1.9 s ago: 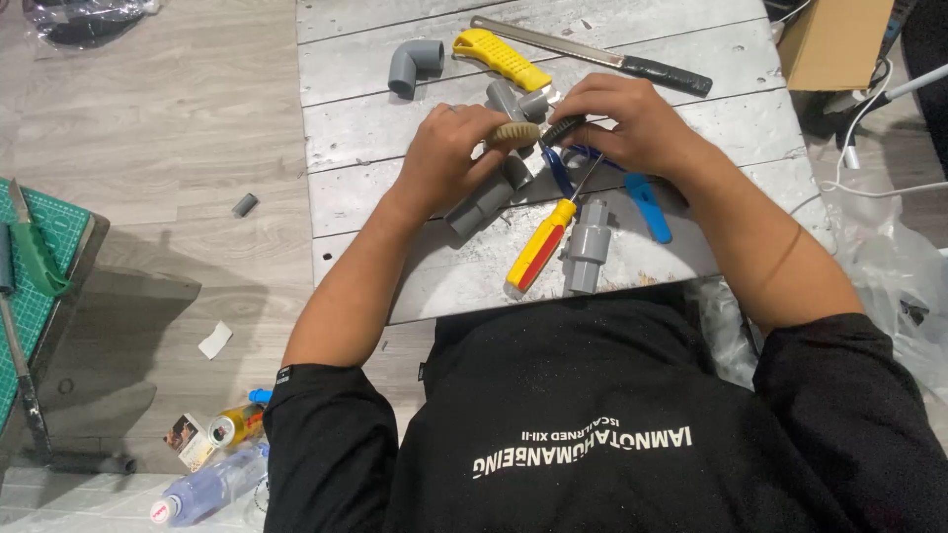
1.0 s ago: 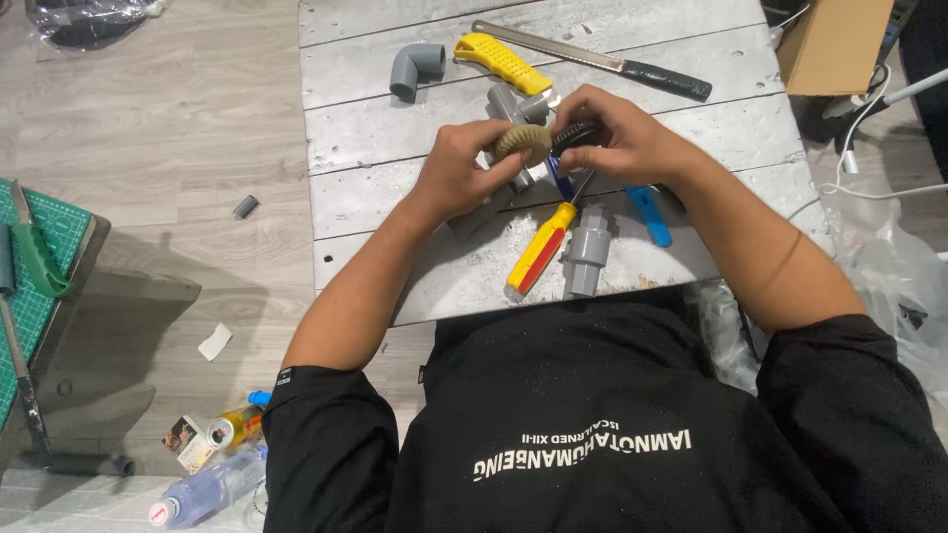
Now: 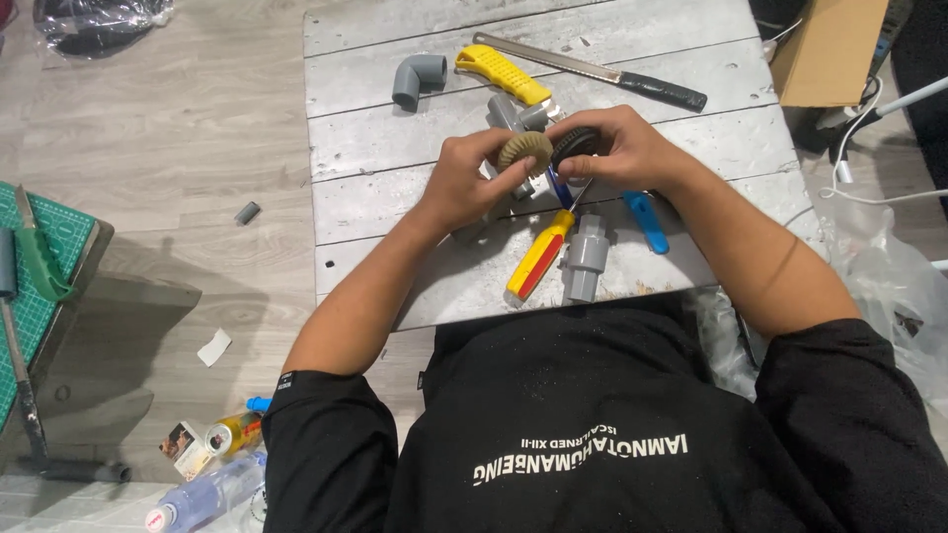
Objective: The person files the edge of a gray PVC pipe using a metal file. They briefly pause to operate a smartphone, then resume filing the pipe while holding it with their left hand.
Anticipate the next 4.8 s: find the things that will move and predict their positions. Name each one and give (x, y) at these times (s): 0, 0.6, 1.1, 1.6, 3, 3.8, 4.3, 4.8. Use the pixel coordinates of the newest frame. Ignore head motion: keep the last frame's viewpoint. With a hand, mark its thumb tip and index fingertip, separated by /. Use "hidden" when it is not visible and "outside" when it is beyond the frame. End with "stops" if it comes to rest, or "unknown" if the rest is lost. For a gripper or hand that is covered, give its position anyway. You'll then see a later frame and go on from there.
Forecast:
right hand: (562, 171)/(541, 138) (561, 179)/(538, 143) (557, 177)/(536, 143) (558, 177)/(540, 149) (572, 181)/(564, 149) (562, 170)/(542, 145) stops

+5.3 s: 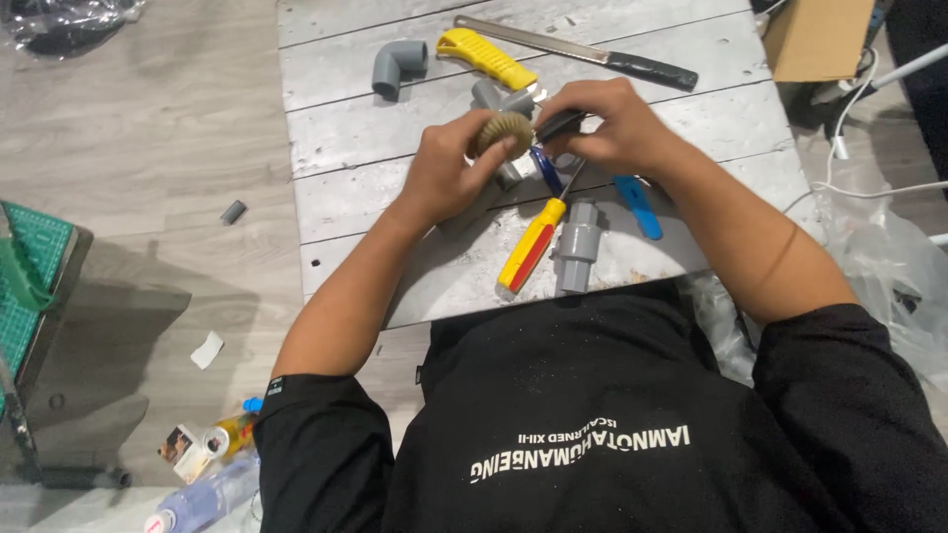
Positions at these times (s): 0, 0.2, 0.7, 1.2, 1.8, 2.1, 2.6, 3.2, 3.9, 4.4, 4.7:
black plastic gear: (560, 126) (579, 103) (558, 142) (556, 138) (566, 140) (565, 144) (562, 138) (555, 131) (565, 131) (562, 131) (559, 135)
left hand: (510, 147)/(509, 124) (503, 137)/(499, 110) (516, 147)/(516, 125) (518, 152)/(516, 133) (530, 148)/(523, 132) (531, 146)/(521, 134) (527, 143)/(521, 128) (518, 141)/(514, 123) (524, 142)/(517, 123) stops
right hand: (560, 150)/(537, 125) (568, 133)/(560, 103) (553, 173)/(530, 112) (547, 169)/(527, 129) (546, 164)/(524, 122) (546, 167)/(527, 130) (540, 158)/(523, 122) (536, 150)/(524, 113) (539, 154)/(538, 108) (538, 159)/(532, 108) (543, 161)/(530, 115)

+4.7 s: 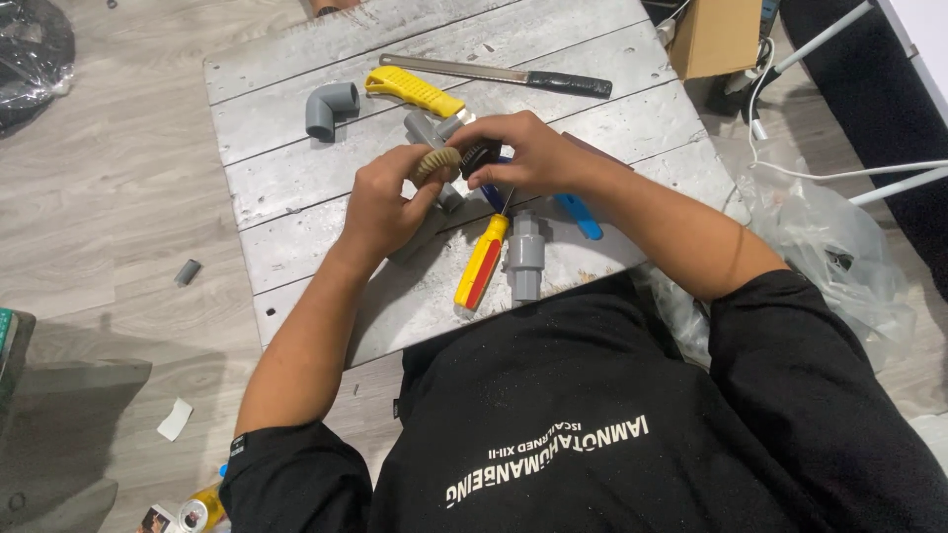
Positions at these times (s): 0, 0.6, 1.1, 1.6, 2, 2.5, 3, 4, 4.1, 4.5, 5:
beige plastic gear: (437, 164) (441, 171) (441, 172) (443, 179) (473, 201) (445, 177) (436, 179) (425, 176) (421, 174) (411, 170) hidden
black plastic gear: (478, 158) (483, 160) (488, 161) (482, 161) (481, 156) (485, 143) (479, 149) (464, 164) (459, 162) (451, 147) (455, 161)
left hand: (447, 173)/(440, 155) (459, 182)/(445, 161) (452, 182)/(444, 161) (451, 187)/(447, 166) (468, 205)/(475, 193) (446, 189)/(442, 164) (445, 194)/(439, 158) (446, 184)/(444, 160) (440, 180)/(441, 154) (433, 168)/(438, 135) (442, 190)/(454, 167)
right hand: (468, 184)/(448, 143) (465, 180)/(446, 153) (467, 189)/(447, 156) (468, 187)/(452, 162) (468, 181)/(454, 160) (478, 172)/(469, 146) (479, 178)/(450, 137) (490, 188)/(451, 137) (519, 197)/(490, 146) (685, 332)/(690, 332) (680, 332)/(696, 333)

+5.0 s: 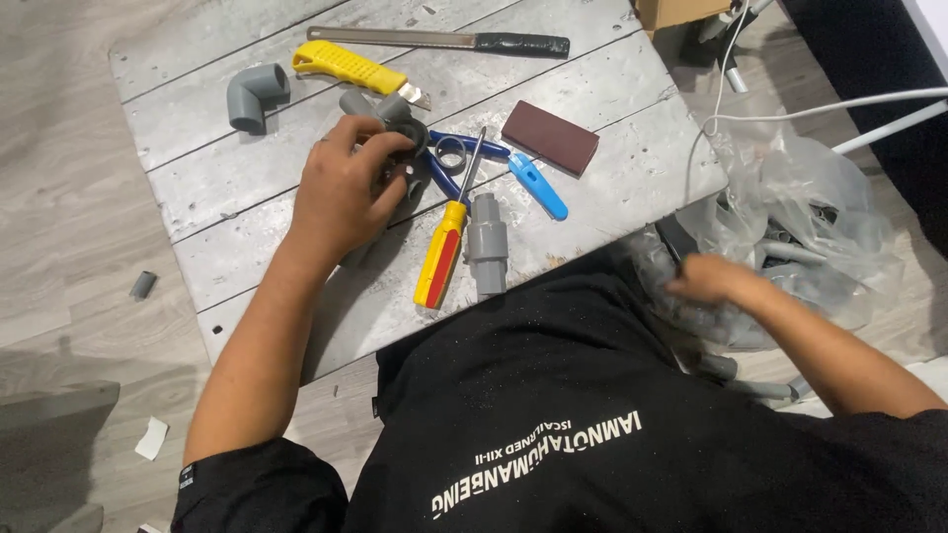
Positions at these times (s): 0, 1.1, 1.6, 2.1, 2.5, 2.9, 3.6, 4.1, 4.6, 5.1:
black plastic gear: (407, 139) (410, 144) (383, 158) hidden hidden hidden hidden hidden hidden hidden
black smartphone: (677, 241) (746, 302) (464, 118) (359, 76) (362, 93) (368, 95) (375, 99) (384, 96) (416, 99) (422, 100)
left hand: (396, 172)/(405, 147) (405, 171)/(406, 147) (322, 122)/(353, 106) (342, 124)/(360, 84) (308, 117)/(321, 76) (308, 114)/(325, 75) (316, 114)/(333, 76) (324, 117)/(342, 76) (355, 129)/(372, 87) (368, 134)/(380, 88)
right hand: (670, 296)/(688, 295) (795, 331)/(708, 287) (490, 169)/(441, 83) (365, 145)/(345, 15) (394, 123)/(354, 44) (396, 113)/(369, 30) (400, 113)/(370, 43) (404, 112)/(384, 22) (445, 10)/(422, 17) (453, 6)/(443, 27)

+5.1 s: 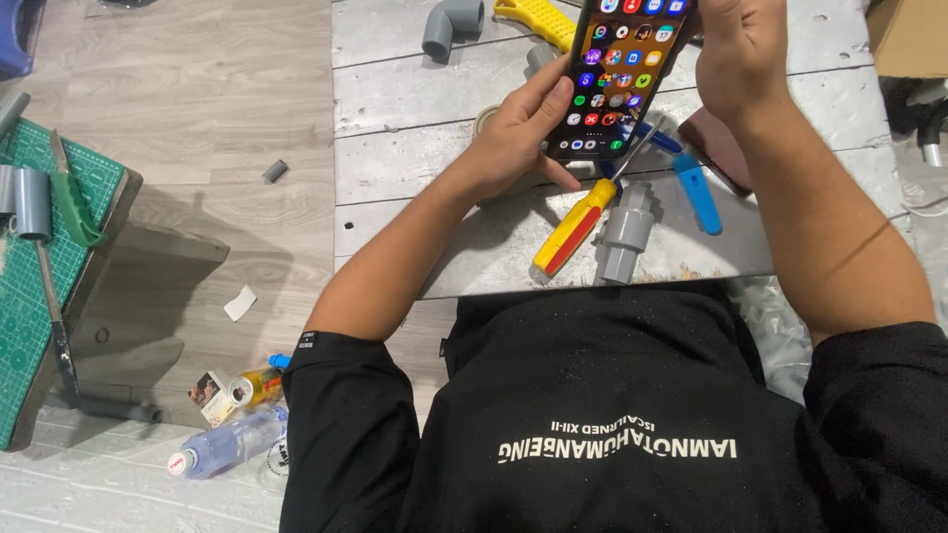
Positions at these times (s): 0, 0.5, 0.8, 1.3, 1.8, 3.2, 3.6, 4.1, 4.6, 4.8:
left hand: (570, 89)/(587, 49) (559, 83)/(579, 46) (559, 83)/(577, 46) (558, 82)/(575, 48) stops
right hand: outside/(677, 4) (641, 30)/(642, 14) (646, 25)/(643, 13) (625, 38)/(634, 18) (668, 10)/(649, 28) (652, 43)/(648, 42) (653, 40)/(652, 45) (647, 42)/(642, 28) (640, 45)/(636, 16) (638, 45)/(635, 20)

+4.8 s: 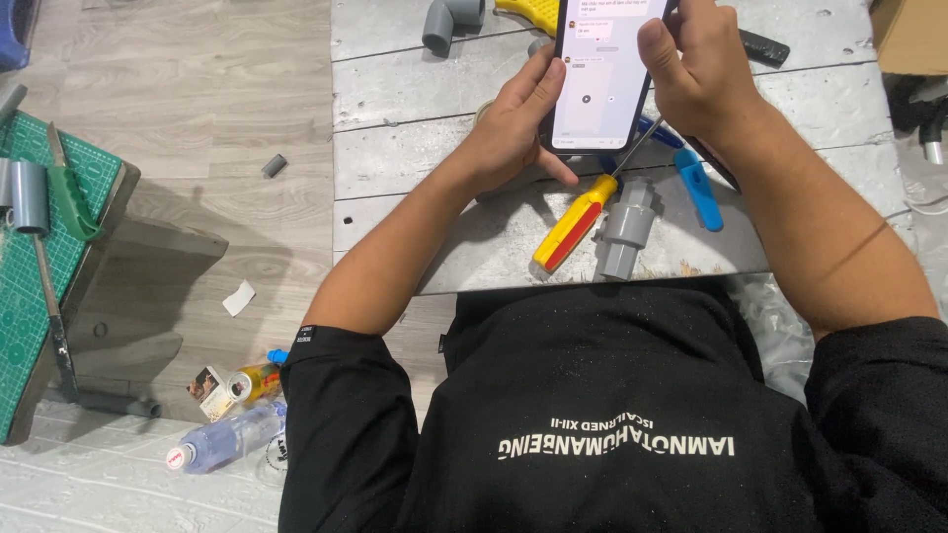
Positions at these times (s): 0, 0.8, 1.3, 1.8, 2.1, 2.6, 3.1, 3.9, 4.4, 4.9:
right hand: (641, 34)/(638, 9) (607, 71)/(630, 9) (639, 48)/(634, 7) (661, 35)/(638, 13) (659, 36)/(639, 18) (655, 42)/(637, 13) (654, 37)/(637, 13) (671, 35)/(639, 16) (667, 33)/(640, 12) (656, 32)/(640, 15)

